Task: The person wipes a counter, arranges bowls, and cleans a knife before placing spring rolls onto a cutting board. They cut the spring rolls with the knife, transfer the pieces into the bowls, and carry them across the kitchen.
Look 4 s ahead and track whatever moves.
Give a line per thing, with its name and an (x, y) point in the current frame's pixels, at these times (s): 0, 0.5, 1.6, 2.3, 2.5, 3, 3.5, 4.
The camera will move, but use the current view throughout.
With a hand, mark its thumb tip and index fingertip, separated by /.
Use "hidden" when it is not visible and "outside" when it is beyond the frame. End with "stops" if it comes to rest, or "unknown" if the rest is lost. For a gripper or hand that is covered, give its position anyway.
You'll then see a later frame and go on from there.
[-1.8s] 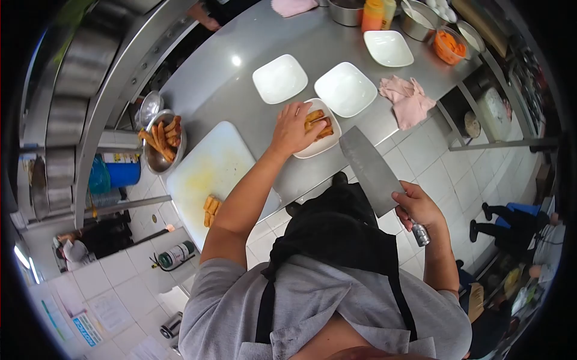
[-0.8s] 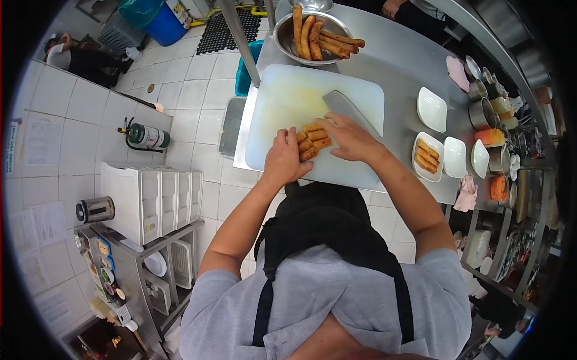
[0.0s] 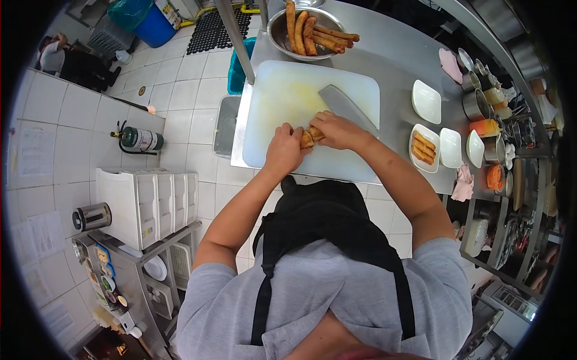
white square bowl: (424, 148) (424, 148) (424, 148) (424, 149) (417, 152) (260, 223) (147, 289) (135, 309)
bunch of cut spring roll pieces: (310, 137) (344, 140) (440, 151) (425, 149) (417, 150) (259, 222) (147, 293) (135, 313)
left hand: (307, 152)/(300, 132) (339, 148)/(337, 132) (426, 157)/(439, 138) (366, 176)/(358, 164) (309, 215)/(299, 209) (249, 291)/(253, 294) (290, 335)/(296, 332) (324, 318)/(329, 314)
right hand: (320, 143)/(315, 130) (355, 150)/(355, 137) (443, 161)/(451, 148) (436, 165)/(431, 159) (434, 166)/(427, 158) (288, 222)/(279, 216) (153, 278)/(154, 277) (135, 298)/(139, 298)

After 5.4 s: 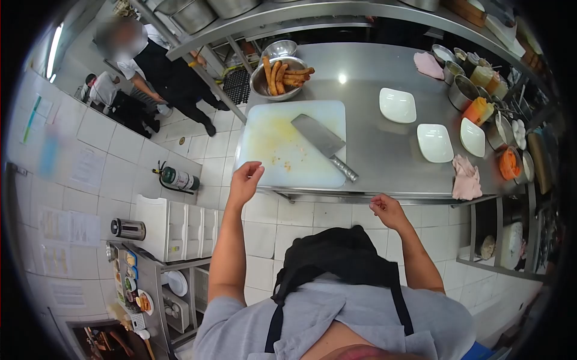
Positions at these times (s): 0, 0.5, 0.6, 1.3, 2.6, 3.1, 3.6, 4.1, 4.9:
steel cleaver: (323, 142) (323, 142) (323, 142) (323, 142) (351, 157) (352, 159) (331, 143) (328, 147) (345, 156)
bunch of three fried spring rolls: (273, 76) (273, 76) (274, 77) (278, 80) (290, 135) (287, 138) (285, 137) (284, 134) (296, 147)
left hand: (262, 168)/(260, 165) (272, 77)/(262, 80) (277, 70)/(262, 73) (286, 76)/(266, 70) (292, 149)/(293, 118) (281, 133)/(267, 118) (257, 135)/(250, 134) (285, 144)/(269, 114) (274, 147)/(263, 130)
right hand: (371, 206)/(373, 203) (390, 203)/(391, 201) (381, 201)/(382, 199) (360, 202)/(363, 200) (356, 185)/(365, 180) (362, 192)/(370, 187) (336, 169)/(337, 171) (323, 176)/(324, 177) (339, 192)/(345, 182)

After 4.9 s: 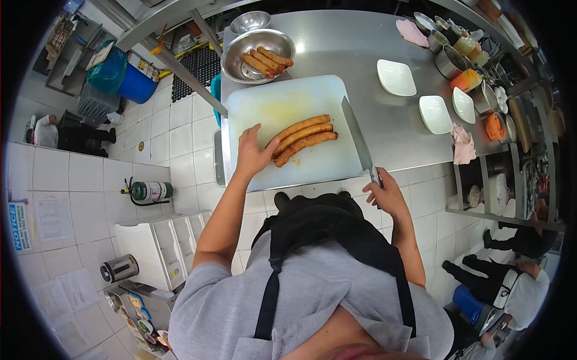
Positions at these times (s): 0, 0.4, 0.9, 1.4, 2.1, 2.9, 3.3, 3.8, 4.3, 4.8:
steel cleaver: (359, 139) (345, 137) (354, 131) (316, 142) (313, 143) (308, 136) (293, 117) (300, 141) (297, 151) (296, 151)
left hand: (279, 143)/(259, 123) (283, 144)/(266, 131) (305, 149)/(289, 124) (293, 155)/(278, 125) (298, 151)/(286, 130) (299, 152)/(288, 130) (303, 157)/(287, 130) (286, 174)/(266, 142) (290, 167)/(271, 144) (289, 165)/(271, 146)
right hand: (369, 183)/(369, 170) (358, 172)/(358, 160) (360, 155)/(363, 158) (332, 168)/(338, 166) (331, 173)/(333, 168) (318, 156)/(324, 152) (303, 137)/(309, 135) (315, 162)/(322, 159) (312, 173)/(320, 170) (309, 169)/(315, 167)

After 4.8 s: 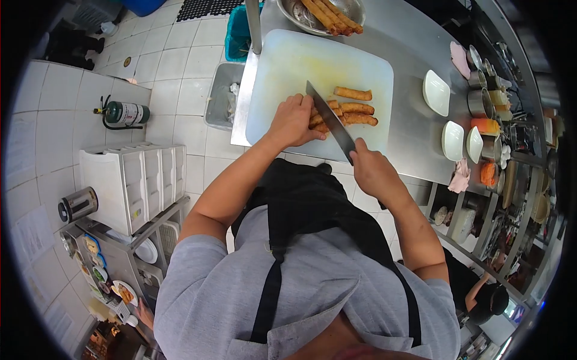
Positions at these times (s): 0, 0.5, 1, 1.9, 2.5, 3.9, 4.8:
steel cleaver: (332, 122) (315, 92) (398, 142) (380, 123) (377, 123) (394, 178) (428, 153)
bunch of three fried spring rolls: (339, 111) (340, 111) (354, 110) (355, 110) (354, 111) (358, 111) (434, 104)
left hand: (322, 136)/(309, 108) (324, 136)/(307, 103) (355, 129)/(351, 91) (357, 122)/(353, 94) (357, 122)/(354, 95) (377, 106)/(364, 81) (435, 116)/(429, 85)
right hand: (353, 154)/(359, 152) (333, 121)/(337, 118) (401, 167)/(402, 170) (388, 158)/(391, 157) (388, 159)/(391, 158) (402, 196)/(393, 196) (432, 166)/(428, 169)

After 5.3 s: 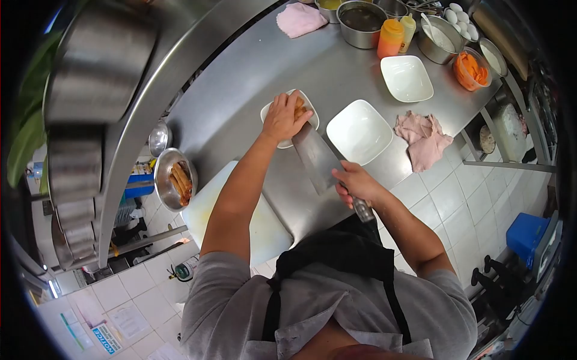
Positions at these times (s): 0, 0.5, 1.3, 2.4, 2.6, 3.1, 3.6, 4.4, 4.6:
steel cleaver: (321, 162) (353, 175) (345, 231) (325, 218) (262, 223) (232, 220) stops
white square bowl: (289, 119) (292, 119) (291, 193) (285, 198) stops
bunch of three fried spring rolls: (298, 110) (292, 117) (290, 193) (286, 198) stops
bunch of cut spring roll pieces: hidden hidden hidden (226, 253) (226, 253) (226, 253) (232, 259) (272, 219) (284, 204)
left hand: (310, 114)/(298, 92) (283, 101)/(279, 100) (277, 180)/(279, 174) (239, 226)/(216, 213) (218, 250)/(202, 244) (237, 268)/(216, 262) (239, 268)/(223, 263) (270, 231)/(261, 217) (281, 215)/(272, 199)
right hand: (333, 171)/(334, 175) (373, 193)/(368, 197) (351, 260)/(347, 259) (341, 253)/(337, 246) (294, 256)/(281, 243) (251, 246)/(236, 240) (240, 254)/(227, 250) (284, 220)/(271, 210) (295, 208)/(284, 192)

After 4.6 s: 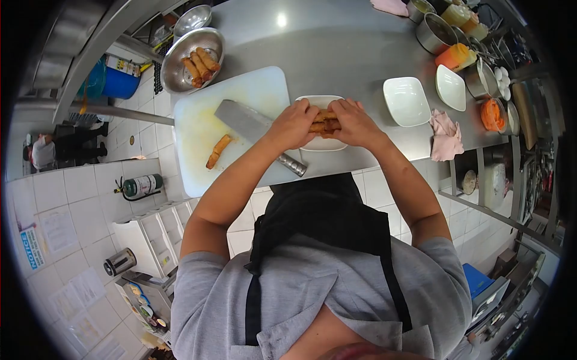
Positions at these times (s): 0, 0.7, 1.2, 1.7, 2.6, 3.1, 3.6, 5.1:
white square bowl: (321, 122) (321, 122) (321, 122) (321, 122) (321, 123) (323, 118) (269, 142) (166, 318)
bunch of three fried spring rolls: (325, 122) (325, 122) (325, 122) (325, 122) (323, 123) (326, 118) (271, 140) (165, 318)
bunch of cut spring roll pieces: (324, 124) (321, 128) (320, 127) (320, 127) (322, 128) (326, 123) (275, 144) (166, 316)
cut fried spring roll: (218, 151) (218, 151) (218, 150) (258, 137) (321, 118) (325, 113) (271, 133) (164, 319)
left hand: (314, 135)/(316, 113) (319, 140)/(314, 100) (214, 169)/(202, 154) (245, 147)/(244, 136) (281, 151)/(271, 132) (306, 162)/(293, 146) (254, 168)/(258, 159) (171, 317)/(170, 313)
right hand: (333, 132)/(332, 112) (331, 138)/(327, 101) (240, 150)/(229, 134) (270, 141)/(264, 132) (344, 140)/(348, 129) (350, 131)/(346, 122) (300, 149)/(295, 136) (174, 229)/(174, 222)

